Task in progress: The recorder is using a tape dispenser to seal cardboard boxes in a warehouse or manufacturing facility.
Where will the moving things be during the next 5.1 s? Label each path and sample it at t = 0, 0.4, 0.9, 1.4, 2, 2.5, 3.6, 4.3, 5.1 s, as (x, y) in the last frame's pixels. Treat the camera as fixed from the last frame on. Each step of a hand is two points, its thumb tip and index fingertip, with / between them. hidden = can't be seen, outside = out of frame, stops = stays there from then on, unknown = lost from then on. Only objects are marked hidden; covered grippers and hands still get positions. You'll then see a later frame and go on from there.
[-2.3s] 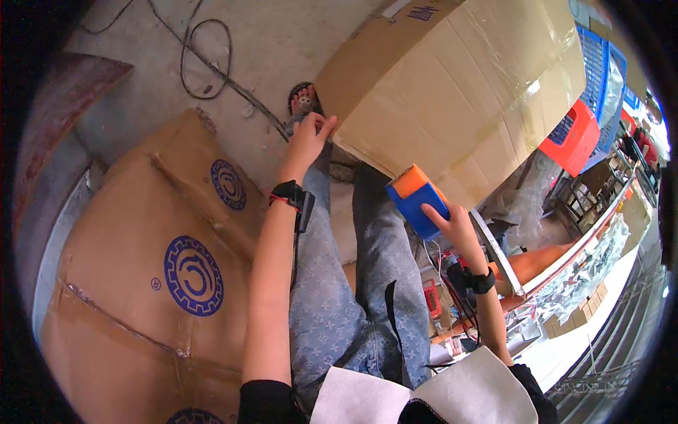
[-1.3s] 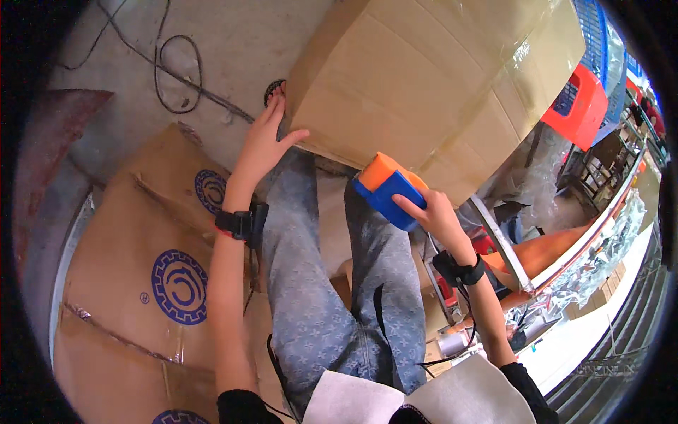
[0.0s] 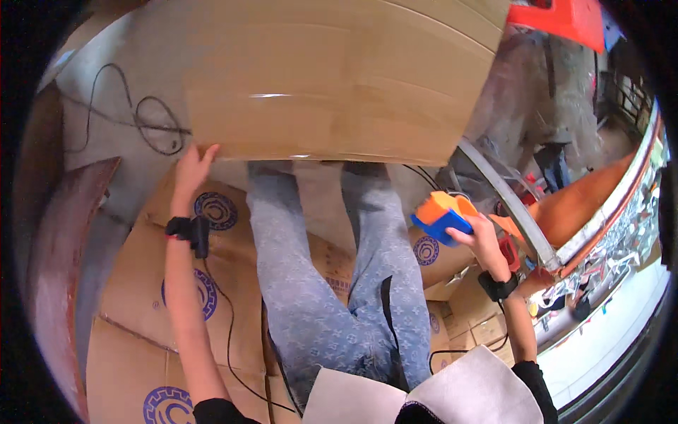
blue and orange tape dispenser: (444, 217) (466, 227) (464, 210) (471, 243) (478, 205) (479, 197) (458, 169) (446, 162) (417, 209)
left hand: (216, 146)/(204, 148) (207, 145)/(196, 140) (206, 143)/(198, 144) (199, 143)/(190, 138) (201, 141)/(191, 140) (204, 139)/(195, 138) (206, 140)/(197, 138) (206, 144)/(197, 142) (205, 154)/(216, 143)
right hand: (445, 232)/(454, 227) (469, 237)/(474, 228) (463, 221)/(469, 212) (475, 249)/(483, 238) (482, 210)/(496, 199) (488, 199)/(495, 185) (470, 166)/(470, 156) (440, 160)/(450, 151) (417, 202)/(427, 212)

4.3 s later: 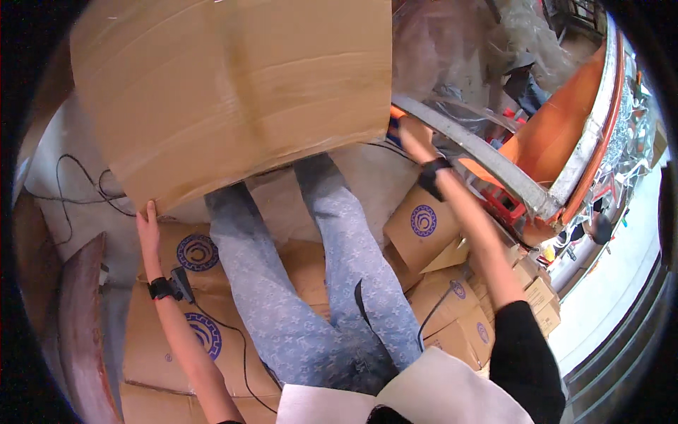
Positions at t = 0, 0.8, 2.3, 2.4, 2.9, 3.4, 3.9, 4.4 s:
blue and orange tape dispenser: (396, 126) (386, 186) (380, 196) (383, 194) (379, 204) (378, 204) (384, 196) (376, 193)
left hand: (150, 202)/(146, 201) (150, 212)/(160, 196) (348, 142)/(354, 141) (357, 144)/(357, 137) (349, 139)/(357, 125) (326, 119)/(343, 116) (325, 140)/(349, 129) (213, 229)/(213, 210)
right hand: (388, 126)/(397, 113) (381, 179)/(398, 185) (384, 189)/(387, 192) (387, 190)/(390, 193) (382, 195)/(381, 199) (386, 199)/(385, 201) (387, 196)/(388, 197) (376, 189)/(381, 191)

